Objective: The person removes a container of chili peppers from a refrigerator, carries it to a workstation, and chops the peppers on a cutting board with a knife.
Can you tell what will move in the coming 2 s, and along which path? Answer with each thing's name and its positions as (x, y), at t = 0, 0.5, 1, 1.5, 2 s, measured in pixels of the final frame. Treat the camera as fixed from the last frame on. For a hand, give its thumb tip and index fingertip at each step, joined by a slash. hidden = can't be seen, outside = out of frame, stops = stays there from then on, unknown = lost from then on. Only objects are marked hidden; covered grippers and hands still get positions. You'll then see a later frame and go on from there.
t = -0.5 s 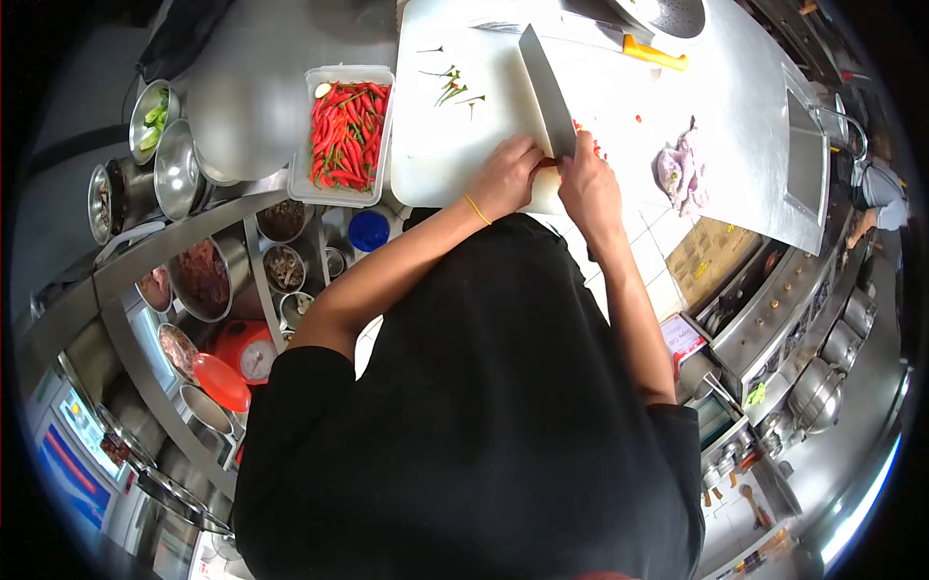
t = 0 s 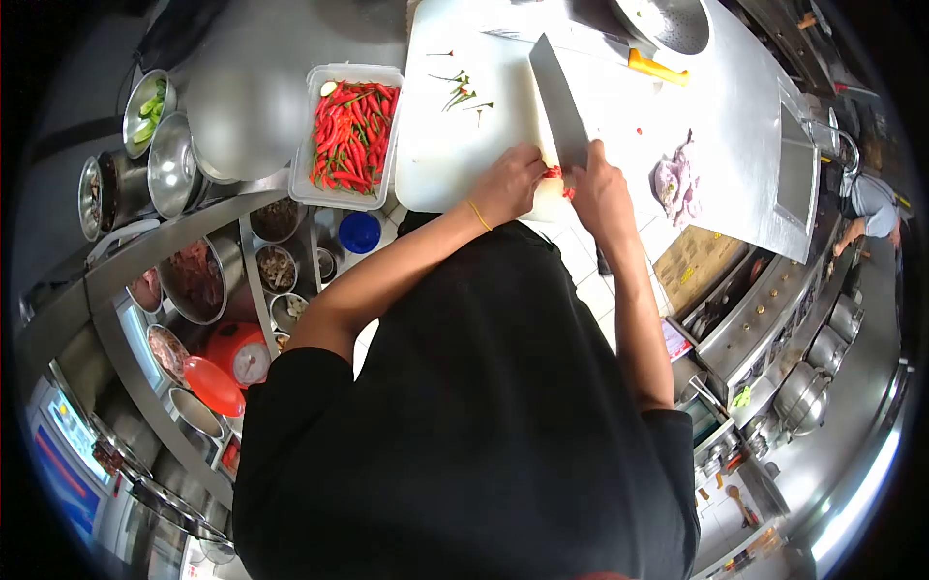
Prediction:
right hand: (575, 167)/(590, 150) (565, 167)/(581, 153) (590, 177)/(603, 169) (565, 180)/(578, 168) (560, 167)/(576, 157)

